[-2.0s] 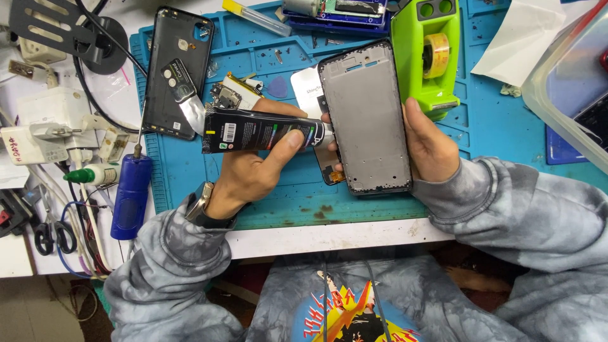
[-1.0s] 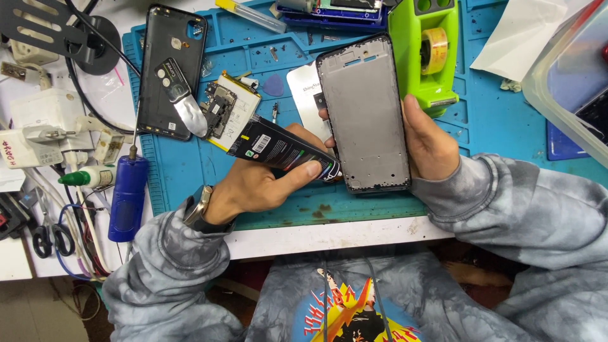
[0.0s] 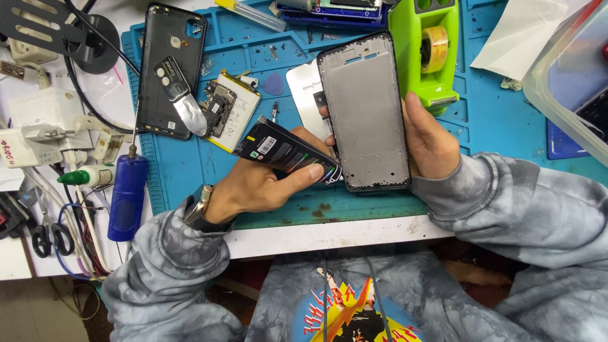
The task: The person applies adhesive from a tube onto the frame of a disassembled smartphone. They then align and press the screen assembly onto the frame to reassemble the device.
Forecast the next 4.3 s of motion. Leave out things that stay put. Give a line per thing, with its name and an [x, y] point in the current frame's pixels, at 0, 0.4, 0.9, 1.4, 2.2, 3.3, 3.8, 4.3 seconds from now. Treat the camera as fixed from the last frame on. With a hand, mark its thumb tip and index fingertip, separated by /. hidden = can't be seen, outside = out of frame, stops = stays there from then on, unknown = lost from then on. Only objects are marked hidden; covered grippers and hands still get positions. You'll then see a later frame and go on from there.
black adhesive tube: [287, 154] [286, 156] [286, 155] [286, 154] [284, 152] [276, 144] [276, 144] [287, 159]
left hand: [320, 168]/[332, 159] [320, 170]/[332, 158] [319, 171]/[331, 158] [319, 167]/[330, 157] [316, 163]/[326, 149] [309, 151]/[316, 141] [309, 150]/[317, 140] [320, 172]/[333, 161]

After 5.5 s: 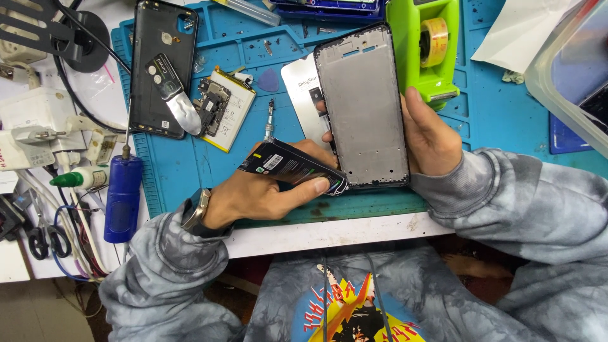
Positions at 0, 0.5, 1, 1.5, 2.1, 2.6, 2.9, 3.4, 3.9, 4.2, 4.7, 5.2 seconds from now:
black adhesive tube: [294, 167] [291, 165] [288, 164] [288, 161] [288, 161] [285, 160] [280, 157] [226, 119] [160, 76] [148, 64] [142, 58] [207, 72]
silver phone frame with black rim: [361, 107] [362, 106] [361, 106] [363, 106] [363, 106] [363, 105] [363, 107] [359, 111] [341, 127] [320, 160] [323, 164] [322, 187]
left hand: [326, 179]/[339, 169] [323, 180]/[335, 164] [321, 179]/[333, 164] [320, 176]/[332, 161] [320, 177]/[333, 160] [318, 174]/[330, 159] [314, 170]/[323, 157] [266, 120]/[272, 102] [188, 72]/[222, 98] [146, 58]/[204, 66] [115, 64]/[176, 64] [183, 69]/[198, 56]
right hand: [411, 91]/[340, 79] [411, 91]/[340, 79] [412, 90]/[341, 78] [411, 91]/[340, 77] [411, 90]/[340, 79] [410, 91]/[338, 80] [410, 91]/[336, 82] [405, 93]/[337, 82] [402, 102]/[360, 80] [384, 126]/[328, 99] [376, 108]/[325, 111] [357, 148]/[332, 126]

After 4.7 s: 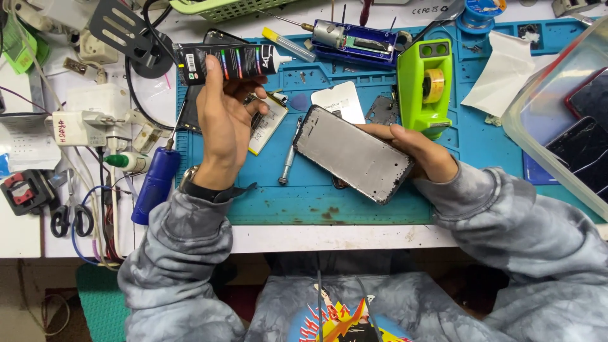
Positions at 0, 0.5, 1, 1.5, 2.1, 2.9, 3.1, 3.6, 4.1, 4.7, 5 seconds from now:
black adhesive tube: [227, 64] [266, 83] [320, 101] [364, 122] [410, 132] [399, 141] [396, 148] [379, 170] stops
silver phone frame with black rim: [352, 154] [351, 169] [358, 166] stops
small white tube cap: [279, 96] [279, 96] [279, 96] [279, 96] [282, 97] [285, 101] [289, 100] [327, 145] stops
left hand: [211, 64]/[246, 73] [252, 77]/[260, 71] [272, 96]/[302, 99] [326, 147]/[342, 159] [281, 100]/[286, 92] [294, 104]/[287, 97] [299, 99]/[293, 95] [327, 147]/[331, 135] [324, 142]/[328, 133] stops
right hand: [392, 124]/[347, 128] [374, 153]/[352, 139] [376, 163]/[372, 110] [402, 130]/[399, 94] [419, 108]/[383, 94] [395, 133]/[372, 96] [390, 142]/[366, 102] [371, 180]/[341, 149] stops

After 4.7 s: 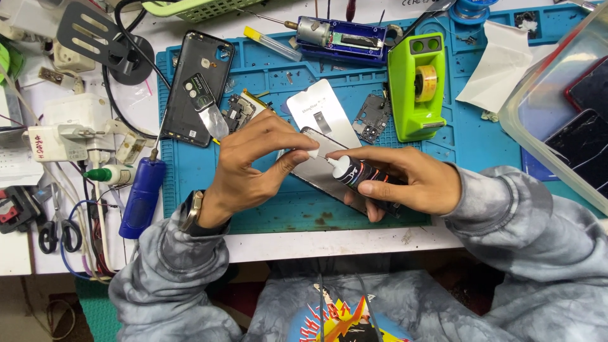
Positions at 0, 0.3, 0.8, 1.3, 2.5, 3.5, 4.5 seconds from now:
black adhesive tube: [371, 179] [372, 180] [371, 182] [369, 179] [367, 188] [357, 168] [351, 178]
small white tube cap: [313, 153] [312, 154] [311, 161] [324, 165] [321, 174] [303, 157] [303, 171]
left hand: [310, 153]/[314, 145] [310, 154]/[312, 146] [315, 161]/[313, 153] [322, 177]/[318, 153] [325, 174]/[317, 178] [303, 150]/[296, 163] [308, 167]/[309, 179]
right hand: [361, 190]/[329, 156] [361, 190]/[329, 156] [360, 192]/[329, 160] [358, 190]/[329, 158] [353, 198]/[326, 167] [354, 190]/[349, 146] [369, 171]/[346, 190]

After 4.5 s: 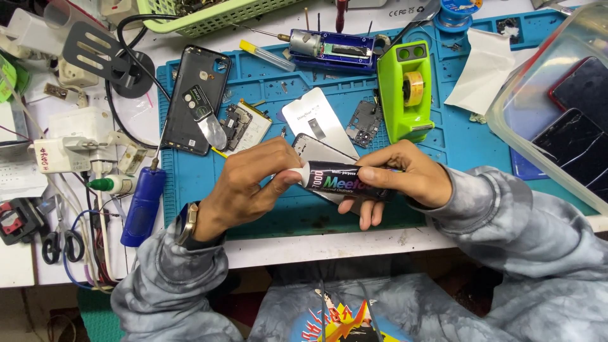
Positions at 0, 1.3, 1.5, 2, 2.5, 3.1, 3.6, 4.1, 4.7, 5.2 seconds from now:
black adhesive tube: [344, 181] [253, 71] stops
silver phone frame with black rim: [323, 158] [332, 179] [332, 179] [337, 177] [337, 144] [341, 128] [343, 141] [347, 150] [343, 155] [345, 156]
small white tube cap: [296, 174] [206, 65] stops
left hand: [301, 170]/[303, 183] [308, 191]/[318, 125] [309, 195]/[330, 132] [311, 191]/[337, 137] [311, 174]/[298, 107] [326, 169]/[301, 104] [295, 143]/[296, 111] [290, 137]/[293, 106] [291, 132]/[287, 97] [285, 121]/[277, 90]
right hand: [360, 173]/[339, 193] [354, 230]/[325, 161] [354, 228]/[325, 162] [354, 221]/[326, 157] [412, 176]/[416, 76] [357, 188]/[350, 127] [362, 179]/[357, 108] [375, 168]/[360, 108] [382, 170]/[357, 111] [389, 172]/[356, 109]

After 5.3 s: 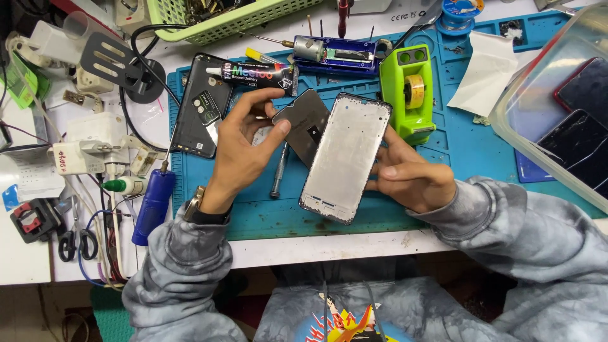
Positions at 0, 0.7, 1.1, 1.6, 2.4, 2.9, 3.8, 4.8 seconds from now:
silver phone frame with black rim: [346, 159] [355, 148] [354, 155] [373, 160] [375, 158] [377, 165] [365, 139] [354, 146]
phone screen assembly with flex cable: [303, 125] [273, 131] [282, 121] [292, 128] [291, 128] [290, 125] [264, 116] [267, 131]
left hand: [290, 125]/[281, 92] [252, 113]/[249, 90] [277, 127]/[268, 107] [302, 166]/[298, 111] [298, 167]/[302, 102] [308, 167]/[307, 104] [258, 132]/[270, 89] [276, 149]/[288, 104]
right hand: [388, 174]/[357, 113] [398, 170]/[364, 104] [400, 168]/[360, 115] [416, 157]/[375, 116] [415, 153]/[361, 111] [416, 152]/[361, 109] [399, 122]/[349, 114] [382, 137]/[346, 113]

